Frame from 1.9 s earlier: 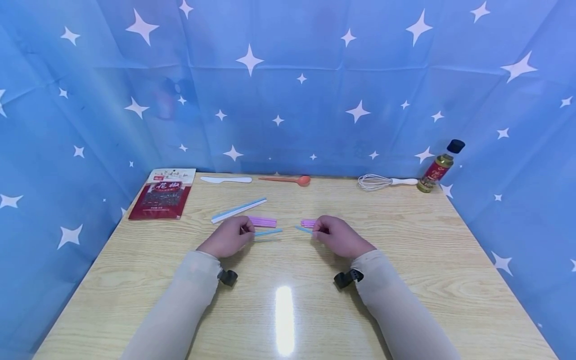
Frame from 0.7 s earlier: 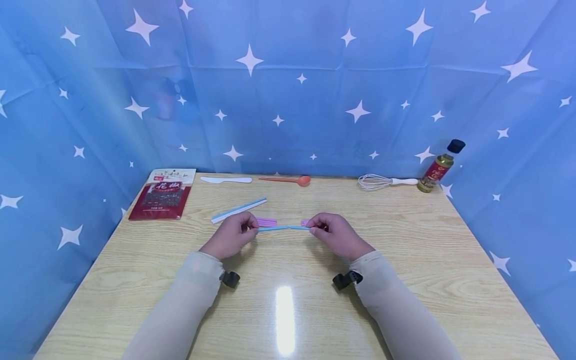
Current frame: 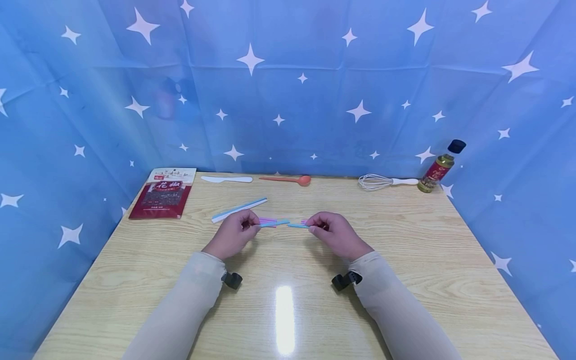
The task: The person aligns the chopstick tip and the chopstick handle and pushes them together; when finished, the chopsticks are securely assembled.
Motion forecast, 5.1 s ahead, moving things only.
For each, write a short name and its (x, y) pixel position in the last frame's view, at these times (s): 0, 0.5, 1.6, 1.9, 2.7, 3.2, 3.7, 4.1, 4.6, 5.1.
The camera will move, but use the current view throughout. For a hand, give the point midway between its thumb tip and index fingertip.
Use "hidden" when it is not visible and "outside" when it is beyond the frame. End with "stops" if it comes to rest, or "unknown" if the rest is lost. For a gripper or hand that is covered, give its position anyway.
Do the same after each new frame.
blue chopstick handle: (274, 224) (274, 223) (273, 226) (273, 225) (264, 216) (227, 202) (225, 206) (226, 208) stops
blue chopstick tip: (300, 225) (301, 222) (301, 225) (301, 224) (296, 217) (255, 197) stops
left hand: (266, 227) (266, 227) (268, 227) (267, 226) (253, 215) (220, 204) (218, 207) (218, 209) (234, 209) (258, 227)
right hand: (315, 227) (317, 224) (317, 225) (319, 225) (322, 219) (320, 222) (320, 223) (325, 223) (329, 226) (328, 229)

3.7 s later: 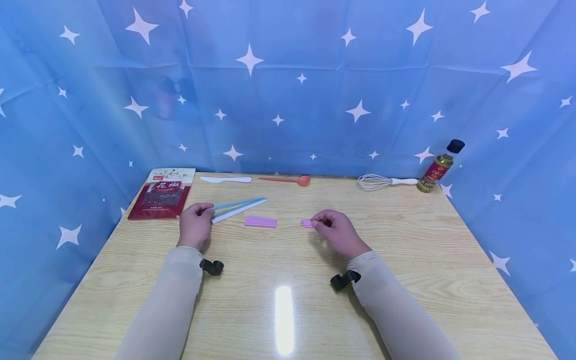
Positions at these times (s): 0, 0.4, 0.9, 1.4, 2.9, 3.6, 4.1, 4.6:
pink chopstick handle: (260, 225) (260, 225) (260, 225) (260, 225) (267, 228) (272, 229) (272, 226) (272, 223)
pink chopstick tip: (309, 226) (309, 226) (309, 226) (312, 226) (304, 226) (298, 227) stops
left hand: (218, 207) (217, 209) (233, 209) (257, 227) (262, 230) stops
right hand: (319, 223) (324, 223) (328, 226) (327, 229) (318, 229) (313, 230) stops

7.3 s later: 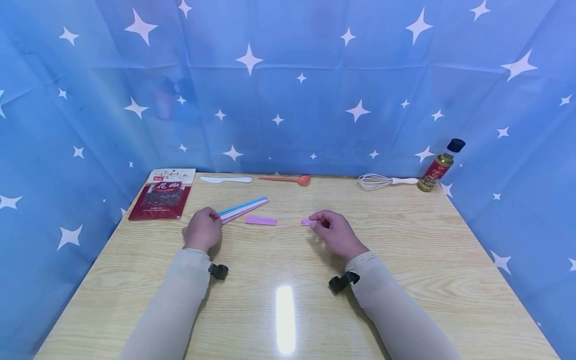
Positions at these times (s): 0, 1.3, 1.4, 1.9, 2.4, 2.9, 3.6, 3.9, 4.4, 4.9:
pink chopstick handle: (261, 222) (255, 232) (255, 234) (263, 230) (271, 231) stops
pink chopstick tip: (309, 224) (312, 229) (313, 232) (305, 230) (297, 230) stops
left hand: (226, 219) (252, 236) (252, 237) (259, 233) (265, 234) stops
right hand: (317, 223) (325, 232) (326, 235) (319, 234) (313, 233) stops

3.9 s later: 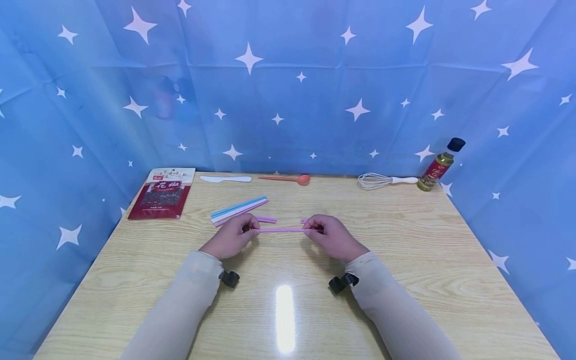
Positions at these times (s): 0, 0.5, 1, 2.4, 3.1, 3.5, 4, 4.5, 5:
pink chopstick handle: (271, 230) (271, 230) (272, 231) (233, 218) (237, 216) stops
pink chopstick tip: (297, 229) (297, 229) (297, 230) (260, 206) stops
pink chopstick handle: (265, 220) (265, 220) (265, 220) (265, 220) (265, 220) (265, 220) (259, 229) (259, 235) (260, 235)
left hand: (266, 231) (267, 231) (267, 232) (227, 222) (254, 222) (258, 224) (257, 232) (254, 238) (255, 239)
right hand: (312, 232) (311, 231) (310, 233) (312, 229) (312, 230) (312, 231) (321, 226) stops

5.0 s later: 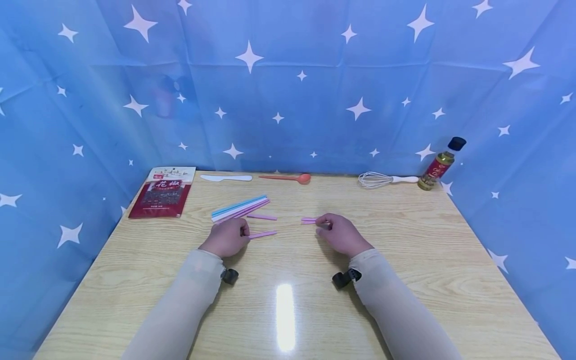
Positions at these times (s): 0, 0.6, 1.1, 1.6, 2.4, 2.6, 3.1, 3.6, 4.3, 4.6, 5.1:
pink chopstick handle: (260, 234) (268, 231) (273, 229) (273, 228) (273, 228) (272, 227) (274, 227) (246, 209) (224, 204) stops
pink chopstick tip: (311, 222) (314, 236) (299, 228) (299, 227) (300, 227) (299, 226) (300, 226) (277, 204) (253, 197) stops
left hand: (255, 238) (262, 233) (266, 231) (266, 231) (268, 230) (269, 229) (269, 230) (238, 211) (215, 205) stops
right hand: (324, 226) (327, 238) (314, 232) (314, 229) (312, 229) (312, 228) (313, 228) (318, 222) stops

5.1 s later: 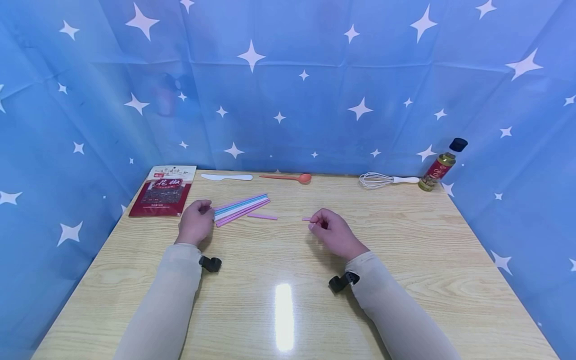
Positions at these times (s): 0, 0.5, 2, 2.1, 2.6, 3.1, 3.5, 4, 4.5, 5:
pink chopstick handle: (262, 216) (262, 216) (261, 232) (261, 232) (273, 226) stops
pink chopstick tip: (308, 218) (308, 218) (315, 236) (313, 236) (302, 226) stops
left hand: (218, 204) (252, 217) (255, 234) (256, 233) (264, 229) (266, 229) (266, 229) (266, 229) (265, 226) (266, 224)
right hand: (318, 225) (323, 225) (329, 238) (327, 239) (316, 228) stops

